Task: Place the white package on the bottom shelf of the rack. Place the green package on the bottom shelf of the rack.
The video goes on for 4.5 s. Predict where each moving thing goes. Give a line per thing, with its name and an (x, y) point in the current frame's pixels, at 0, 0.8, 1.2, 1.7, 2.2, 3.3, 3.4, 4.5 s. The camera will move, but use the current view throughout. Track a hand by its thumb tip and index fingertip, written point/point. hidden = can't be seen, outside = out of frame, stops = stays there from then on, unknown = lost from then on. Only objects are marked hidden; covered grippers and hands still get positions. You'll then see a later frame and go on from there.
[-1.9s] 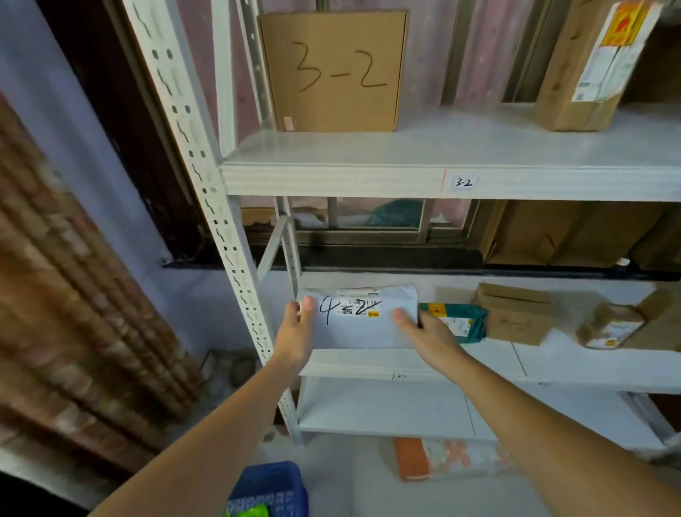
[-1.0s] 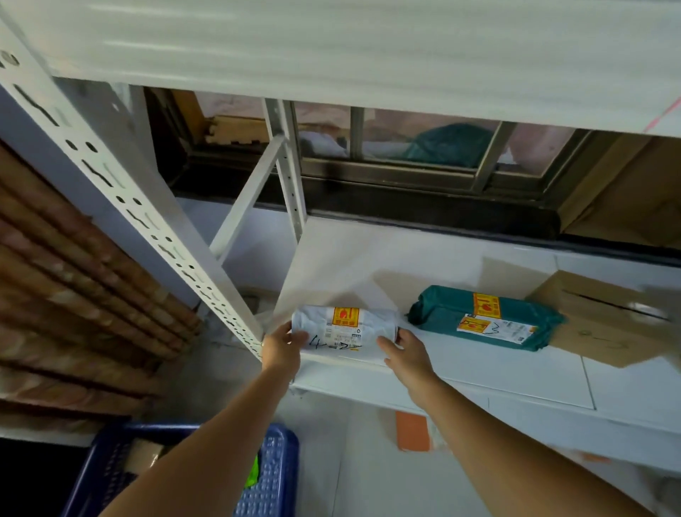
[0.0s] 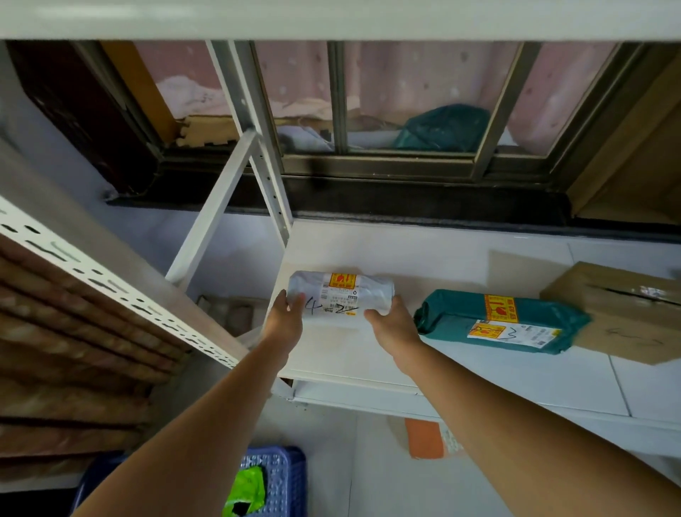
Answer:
left hand: (299, 294)/(298, 299) (313, 402)/(285, 315) outside/(266, 408) unknown
right hand: (370, 309)/(390, 294) (501, 465)/(516, 407) outside outside outside outside outside (250, 495)/(257, 486)

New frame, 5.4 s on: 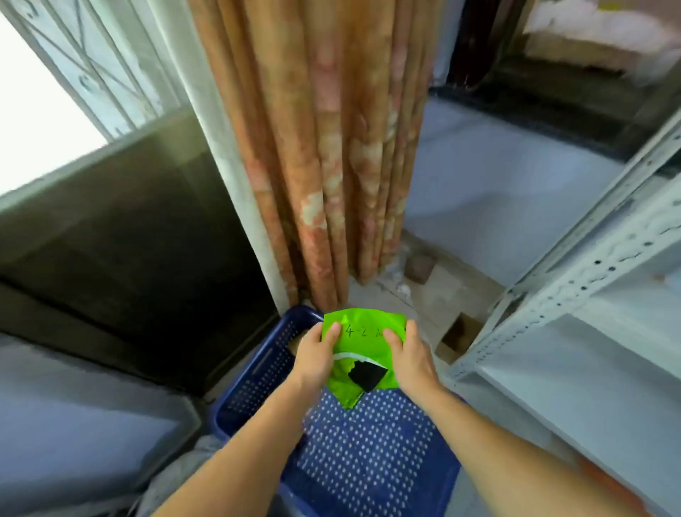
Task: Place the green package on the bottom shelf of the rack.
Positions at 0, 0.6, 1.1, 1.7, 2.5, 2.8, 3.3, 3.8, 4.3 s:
bright green package with black patch, marked 4-2: (363, 352) (532, 15) outside hidden hidden hidden hidden outside outside
left hand: (338, 327)/(346, 331) outside outside unknown
right hand: (387, 330)/(398, 338) outside unknown

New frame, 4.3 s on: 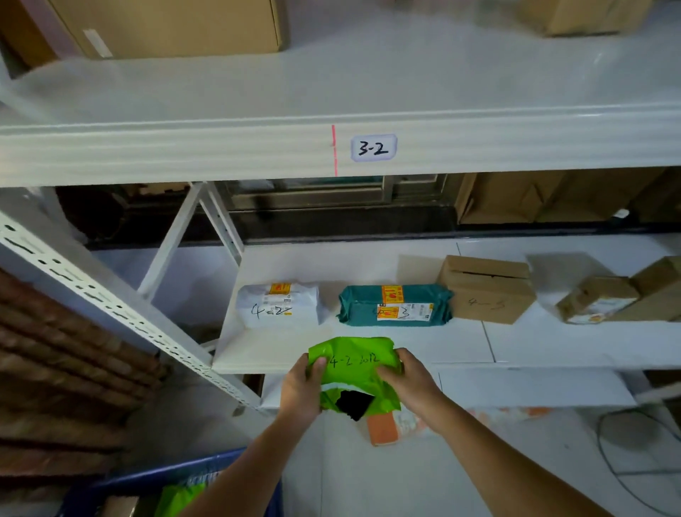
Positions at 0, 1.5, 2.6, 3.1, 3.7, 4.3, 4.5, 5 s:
bright green package with black patch, marked 4-2: (355, 374) (317, 348) (315, 350) (314, 348) (303, 339) (290, 323) (288, 319) (284, 319)
left hand: (321, 358)/(323, 368) (283, 343)/(278, 340) (286, 353)/(277, 342) (301, 378)/(301, 355) (292, 367)/(288, 344) (280, 348)/(276, 328) (278, 345)/(274, 323) (267, 331)/(271, 317)
right hand: (377, 366)/(381, 362) (333, 349)/(337, 338) (331, 359)/(339, 338) (311, 391)/(316, 370) (299, 374)/(302, 350) (286, 355)/(288, 330) (282, 351)/(286, 327) (292, 337)/(294, 314)

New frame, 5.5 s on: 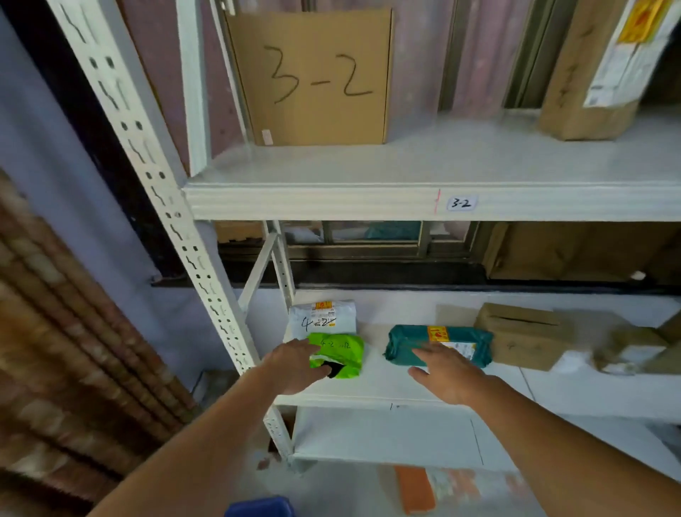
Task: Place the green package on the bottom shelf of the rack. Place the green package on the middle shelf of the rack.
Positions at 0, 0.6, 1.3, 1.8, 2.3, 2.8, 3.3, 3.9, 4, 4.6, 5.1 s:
left hand: (330, 366)/(317, 343) (414, 513)/(368, 447) outside outside outside outside outside outside outside outside outside
right hand: (411, 364)/(415, 342) (578, 506)/(565, 445) outside outside outside outside outside outside outside outside (5, 323)/(41, 328)

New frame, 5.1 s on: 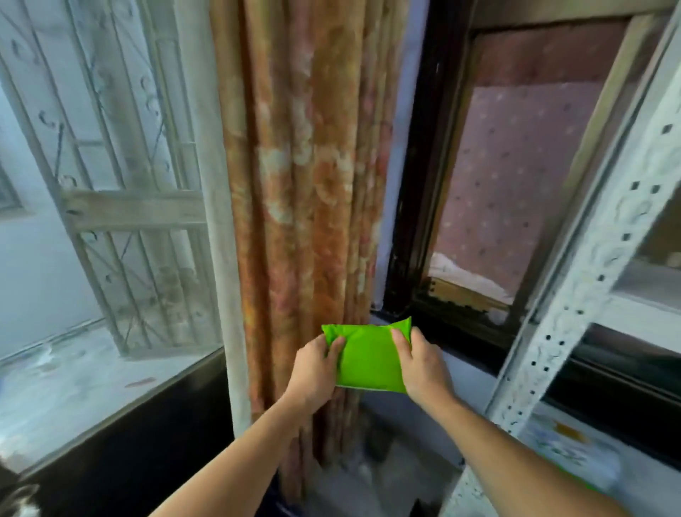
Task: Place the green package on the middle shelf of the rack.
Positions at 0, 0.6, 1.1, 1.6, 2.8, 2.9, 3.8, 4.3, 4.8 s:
bright green package with white label, marked 3-4: (368, 357) outside hidden hidden hidden hidden hidden hidden hidden
left hand: (338, 340)/(337, 360) (661, 469)/(629, 493) unknown
right hand: (395, 334)/(402, 345) outside unknown

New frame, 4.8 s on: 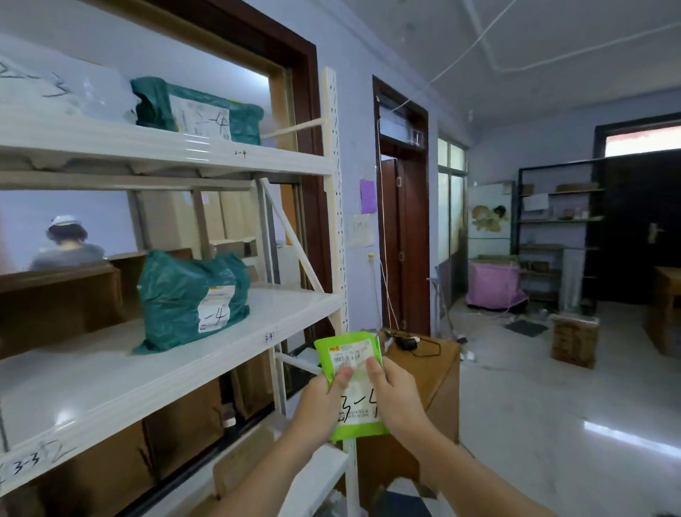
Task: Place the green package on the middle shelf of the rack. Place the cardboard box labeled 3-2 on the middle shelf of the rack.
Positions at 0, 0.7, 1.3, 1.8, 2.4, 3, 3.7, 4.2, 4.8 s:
bright green package with white label, marked 3-4: (354, 386) (345, 315) (299, 286) (291, 293) (281, 288) (278, 289) (280, 287) (293, 288) (293, 288)
left hand: (349, 366)/(357, 380) (336, 310)/(343, 315) (288, 281)/(286, 290) (274, 302)/(271, 296) (280, 301)/(271, 301) (278, 302)/(268, 299) (284, 295)/(279, 298) (292, 348)/(289, 342) (280, 428)/(231, 435)
right hand: (369, 360)/(358, 367) (348, 304)/(342, 314) (299, 277)/(300, 287) (296, 298)/(294, 291) (284, 297)/(287, 302) (283, 296)/(280, 299) (290, 293)/(290, 302) (331, 326)/(321, 320) (319, 385)/(302, 379)

